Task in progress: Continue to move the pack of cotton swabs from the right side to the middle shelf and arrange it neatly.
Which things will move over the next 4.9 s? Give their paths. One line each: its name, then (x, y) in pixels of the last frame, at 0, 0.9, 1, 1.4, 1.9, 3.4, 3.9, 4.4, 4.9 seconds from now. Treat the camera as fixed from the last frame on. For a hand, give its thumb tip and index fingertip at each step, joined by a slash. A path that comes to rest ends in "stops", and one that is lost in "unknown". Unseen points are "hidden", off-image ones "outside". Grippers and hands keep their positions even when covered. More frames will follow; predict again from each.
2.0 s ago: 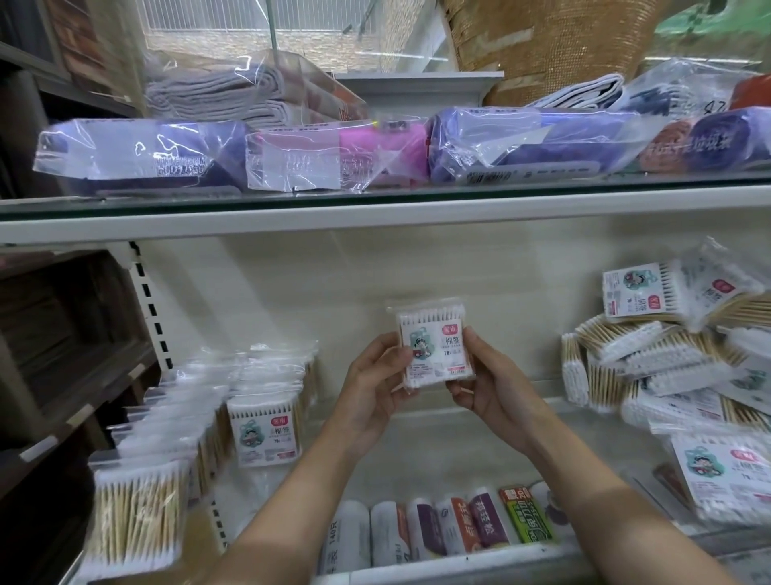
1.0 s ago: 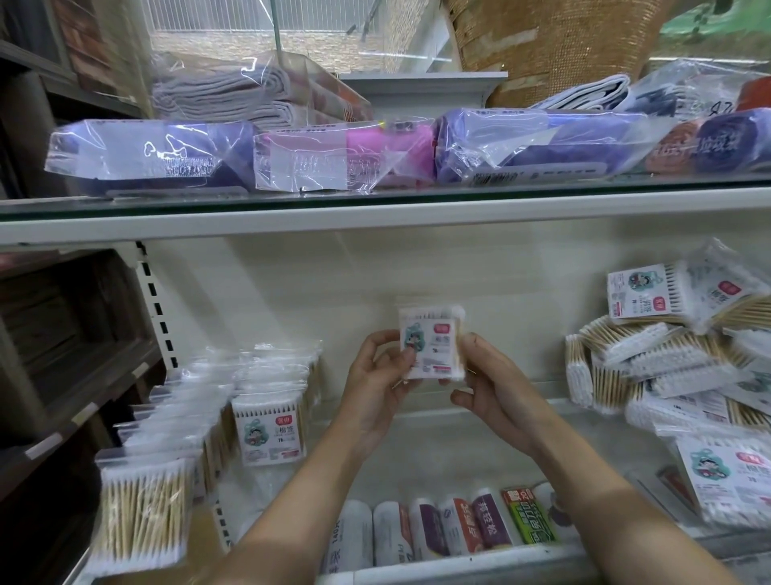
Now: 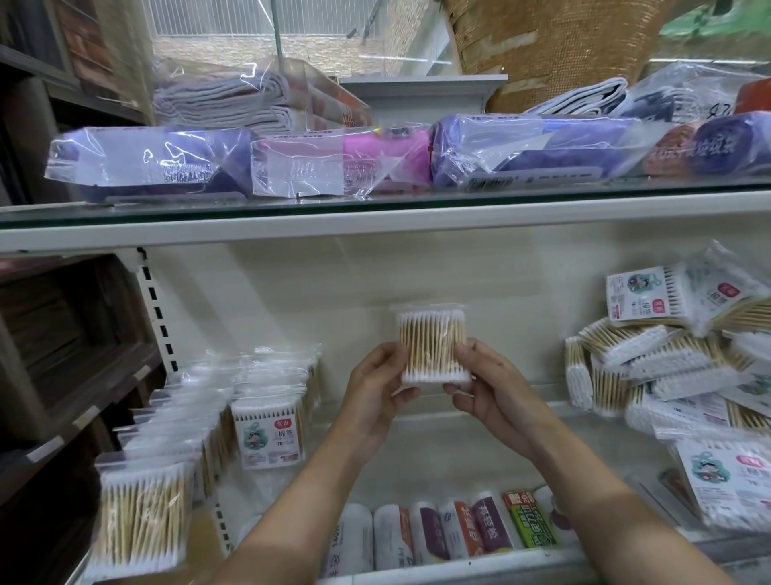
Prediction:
pack of cotton swabs: (432, 345) (430, 344) (430, 345) (424, 354) (424, 360) (261, 459) stops
pack of cotton swabs: (644, 294) (644, 294) (644, 294) (644, 294) (644, 294) (644, 294) (644, 294) (644, 294) (515, 347)
left hand: (408, 350)/(414, 351) (402, 349)/(409, 345) (395, 342)/(413, 344) (409, 360)/(432, 347) (423, 354)/(439, 348) (348, 312)/(340, 311) (515, 360)/(513, 357) (528, 349)/(529, 347) (488, 311)/(489, 315)
right hand: (449, 348)/(444, 356) (462, 352)/(461, 361) (462, 350)/(460, 360) (456, 356)/(448, 367) (442, 363)/(439, 374) (304, 409)/(336, 381) (559, 351)/(567, 348) (671, 305)/(688, 329) (547, 312)/(551, 323)

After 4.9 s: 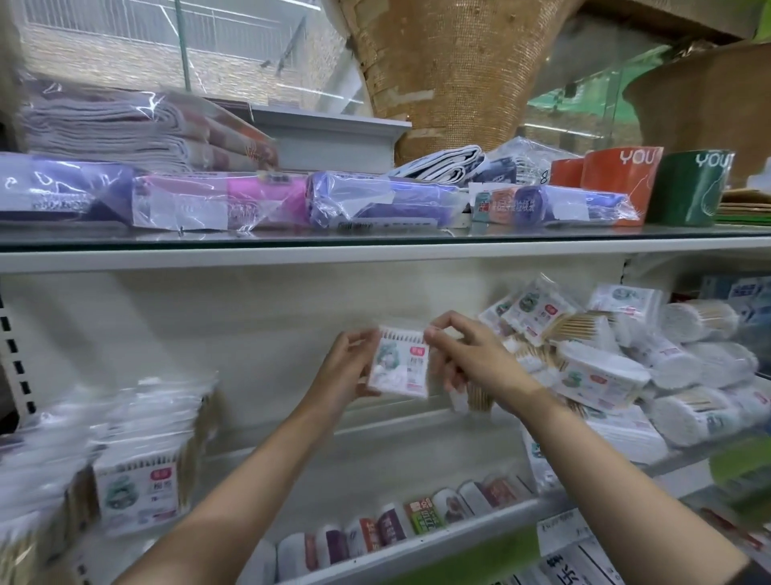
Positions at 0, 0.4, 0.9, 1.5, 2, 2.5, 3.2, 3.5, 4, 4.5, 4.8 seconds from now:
pack of cotton swabs: (401, 362) (337, 373) (320, 385) (314, 368) (316, 360) (313, 350) (333, 360) (315, 372) (330, 356) (316, 351) (313, 351)
left hand: (376, 331)/(378, 335) (325, 360)/(322, 355) (301, 367)/(316, 368) (295, 370)/(306, 363) (295, 371)/(294, 365) (295, 364)/(292, 358) (312, 371)/(321, 365) (323, 384)/(327, 370) (315, 365)/(322, 369) (303, 361)/(310, 361) (294, 360)/(304, 356)
right hand: (424, 330)/(427, 339) (348, 348)/(347, 364) (337, 368)/(328, 388) (336, 369)/(327, 380) (341, 369)/(328, 387) (352, 354)/(328, 370) (341, 372)/(321, 387) (323, 380)/(320, 394) (340, 364)/(358, 375) (344, 362)/(345, 374) (332, 375)/(340, 377)

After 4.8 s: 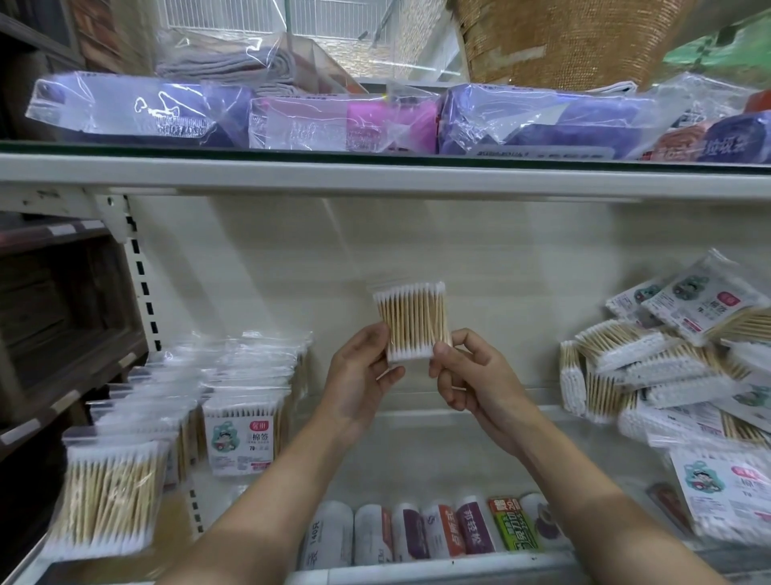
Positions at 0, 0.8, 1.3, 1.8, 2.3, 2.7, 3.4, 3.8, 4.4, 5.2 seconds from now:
pack of cotton swabs: (412, 320) (408, 328) (413, 356) (385, 365) (243, 451) (240, 453) stops
pack of cotton swabs: (706, 298) (706, 298) (706, 298) (706, 298) (706, 298) (706, 298) (706, 298) (723, 300) (597, 303) (428, 348)
left hand: (390, 328)/(400, 325) (393, 332)/(407, 328) (406, 346)/(409, 330) (370, 343)/(359, 316) (252, 297)/(250, 276) (364, 324)/(371, 307) (633, 335)/(650, 339) (688, 271)/(698, 296) (563, 280)/(576, 286) (405, 339)/(412, 340)
right hand: (432, 349)/(439, 353) (434, 343)/(431, 363) (431, 376)/(420, 370) (382, 376)/(382, 367) (245, 452)/(266, 389) (334, 408)/(377, 372) (675, 339)/(699, 334) (734, 309)/(770, 288) (621, 288)/(624, 299) (443, 325)/(435, 353)

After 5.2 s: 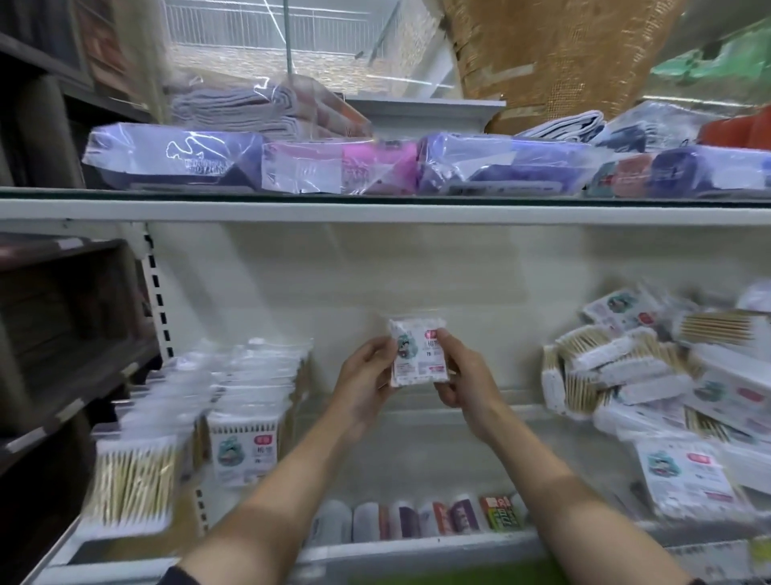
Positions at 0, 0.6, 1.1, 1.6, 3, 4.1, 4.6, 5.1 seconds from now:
pack of cotton swabs: (418, 351) (416, 342) (416, 341) (421, 338) (402, 338) (237, 441) (244, 464) (244, 464)
left hand: (397, 343)/(404, 344) (394, 335)/(400, 333) (394, 337)/(401, 335) (408, 356)/(413, 346) (379, 325)/(407, 333) (248, 314)/(247, 315) (302, 320)/(303, 320) (513, 327)/(517, 326)
right hand: (432, 330)/(425, 356) (434, 329)/(409, 347) (415, 356)/(408, 348) (424, 351)/(416, 349) (423, 350)/(433, 361) (243, 432)/(260, 406) (266, 430)/(303, 372) (502, 354)/(515, 337)

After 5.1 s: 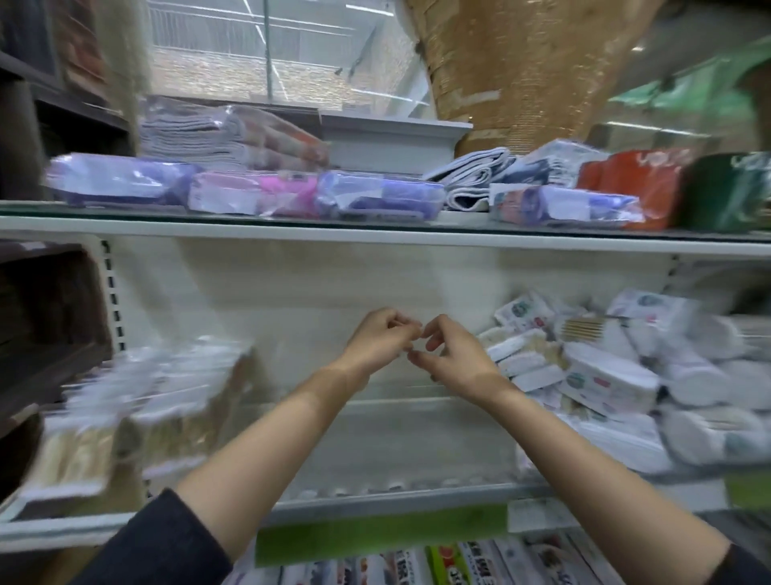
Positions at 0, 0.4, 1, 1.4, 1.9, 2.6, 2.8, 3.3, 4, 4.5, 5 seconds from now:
pack of cotton swabs: (525, 312) (525, 312) (414, 343) (367, 351) (379, 360) (375, 346) (377, 346) (370, 340) (370, 338) (372, 339) (365, 356)
left hand: (416, 327)/(420, 326) (492, 365)/(478, 349) (395, 316)/(398, 334) (354, 320)/(362, 333) (362, 341)/(372, 347) (359, 344)/(362, 346) (359, 350)/(350, 347) (363, 343)/(367, 347) (352, 340)/(370, 340) (352, 343)/(365, 342) (376, 351)/(363, 343)
right hand: (406, 349)/(419, 336) (505, 350)/(504, 335) (421, 338)/(428, 334) (378, 344)/(384, 355) (389, 354)/(390, 363) (388, 350)/(378, 358) (390, 348)/(382, 356) (390, 351)/(388, 350) (387, 350)/(388, 368) (390, 350)/(381, 366) (383, 377)/(381, 375)

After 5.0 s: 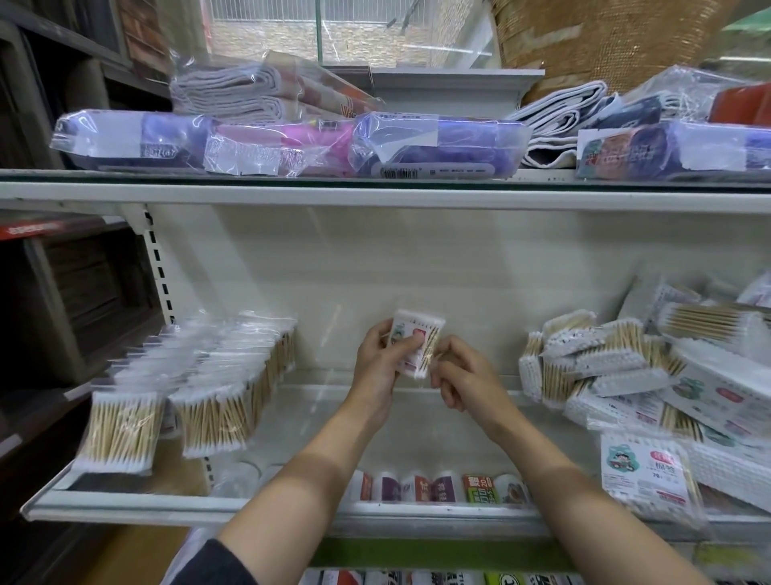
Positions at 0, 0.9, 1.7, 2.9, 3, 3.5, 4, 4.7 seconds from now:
pack of cotton swabs: (414, 343) (340, 345) (343, 351) stops
pack of cotton swabs: (530, 367) (530, 367) hidden (439, 316) (439, 320) (441, 327) (445, 326) (435, 326)
left hand: (427, 337)/(412, 326) (329, 367)/(341, 343) (524, 363)/(499, 348) (399, 318)/(410, 321) (403, 317)/(412, 321) (417, 322)/(419, 322) (430, 324)/(431, 321) (407, 314)/(437, 322)
right hand: (434, 366)/(432, 364) (351, 358)/(353, 354) (522, 333)/(507, 325) (454, 323)/(443, 324) (452, 326)/(440, 325) (455, 328)/(440, 329) (469, 325)/(442, 322) (447, 337)/(452, 333)

